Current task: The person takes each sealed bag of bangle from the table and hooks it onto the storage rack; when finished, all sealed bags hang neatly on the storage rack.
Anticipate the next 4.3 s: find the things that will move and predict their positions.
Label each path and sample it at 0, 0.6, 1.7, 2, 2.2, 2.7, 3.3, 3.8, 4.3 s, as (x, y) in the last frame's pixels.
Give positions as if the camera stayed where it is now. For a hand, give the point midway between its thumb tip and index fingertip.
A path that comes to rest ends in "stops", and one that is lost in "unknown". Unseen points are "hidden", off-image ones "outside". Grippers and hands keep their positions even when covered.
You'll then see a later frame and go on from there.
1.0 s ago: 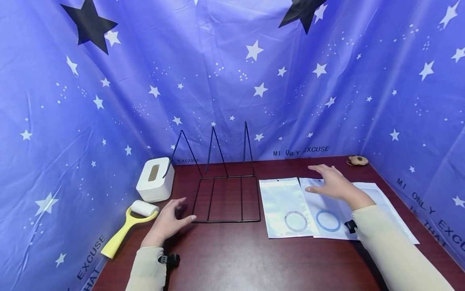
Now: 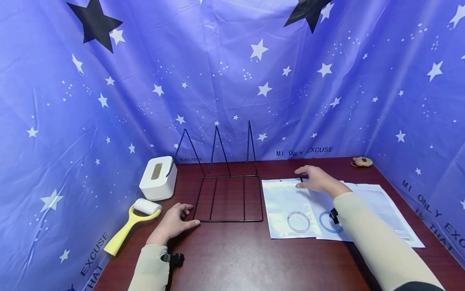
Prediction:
sealed bag with pale pink bangle: (288, 208) (288, 208) (286, 205) (285, 204) (284, 202) (285, 201) (286, 198) (284, 195) (280, 193)
right hand: (300, 179) (297, 181) (295, 179) (295, 174) (295, 173) (302, 172) (308, 171) stops

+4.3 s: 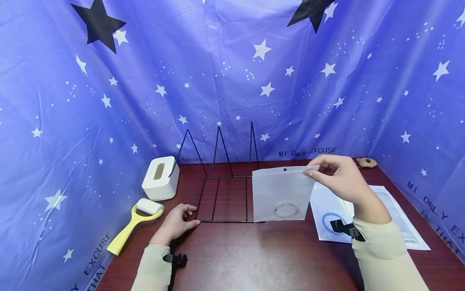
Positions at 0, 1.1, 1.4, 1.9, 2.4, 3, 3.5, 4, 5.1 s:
sealed bag with pale pink bangle: (283, 194) (252, 196) (243, 195) (231, 198) (223, 200) (213, 201) (204, 200) (197, 197) (183, 199)
left hand: (200, 217) (204, 213) (206, 215) (211, 219) (206, 222) (197, 221) (189, 219) (183, 216) (171, 215)
right hand: (312, 172) (280, 175) (273, 175) (260, 178) (250, 181) (243, 187) (233, 189) (224, 185) (208, 186)

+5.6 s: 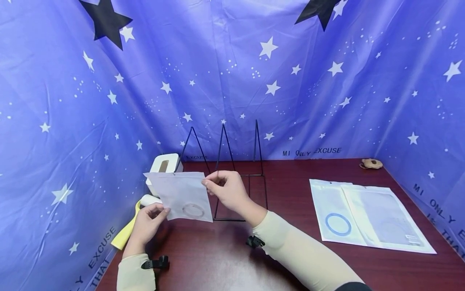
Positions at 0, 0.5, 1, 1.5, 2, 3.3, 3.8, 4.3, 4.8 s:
sealed bag with pale pink bangle: (181, 196) (181, 194) (184, 187) (188, 176) (190, 169) (193, 163) stops
left hand: (170, 211) (170, 211) (170, 203) (173, 191) (175, 182) (179, 172) (179, 172) (178, 172) (175, 174)
right hand: (205, 183) (205, 180) (208, 172) (210, 162) (211, 155) (213, 149) (213, 149) (213, 152) (219, 155)

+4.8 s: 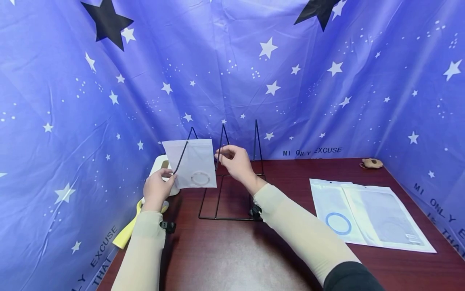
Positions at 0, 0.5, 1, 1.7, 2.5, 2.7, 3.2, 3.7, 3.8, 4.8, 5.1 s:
left hand: (176, 174) (174, 182) (180, 191) (190, 197) (194, 206) (194, 207) (197, 211) (200, 213) (200, 213) (204, 216) (204, 216)
right hand: (219, 154) (231, 167) (251, 176) (285, 169) (320, 155) (326, 153) (336, 149) (350, 147) (350, 148) (355, 155) (355, 156)

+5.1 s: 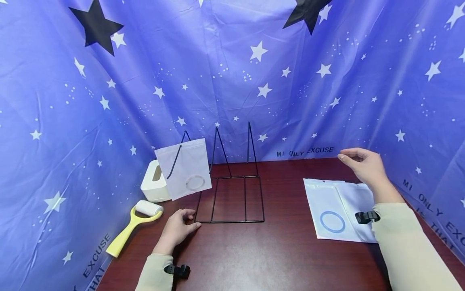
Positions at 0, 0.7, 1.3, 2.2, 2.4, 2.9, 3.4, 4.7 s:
sealed bag with blue bangle: (331, 209) (331, 209) (331, 209) (327, 207) (324, 206) (323, 206) (317, 206) (310, 207)
right hand: (345, 155) (340, 167) (335, 177) (326, 180) (323, 180) (327, 180) (321, 181) (316, 181)

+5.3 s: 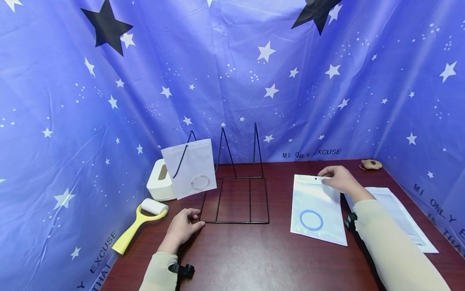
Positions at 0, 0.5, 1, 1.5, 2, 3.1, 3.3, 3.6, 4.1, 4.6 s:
sealed bag with blue bangle: (318, 209) (318, 206) (320, 205) (321, 204) (322, 201) (333, 195) (330, 194) (328, 193) (321, 192) (312, 191)
right hand: (325, 179) (327, 176) (330, 175) (333, 174) (337, 170) (345, 168) (345, 168) (345, 166) (340, 164) (332, 163)

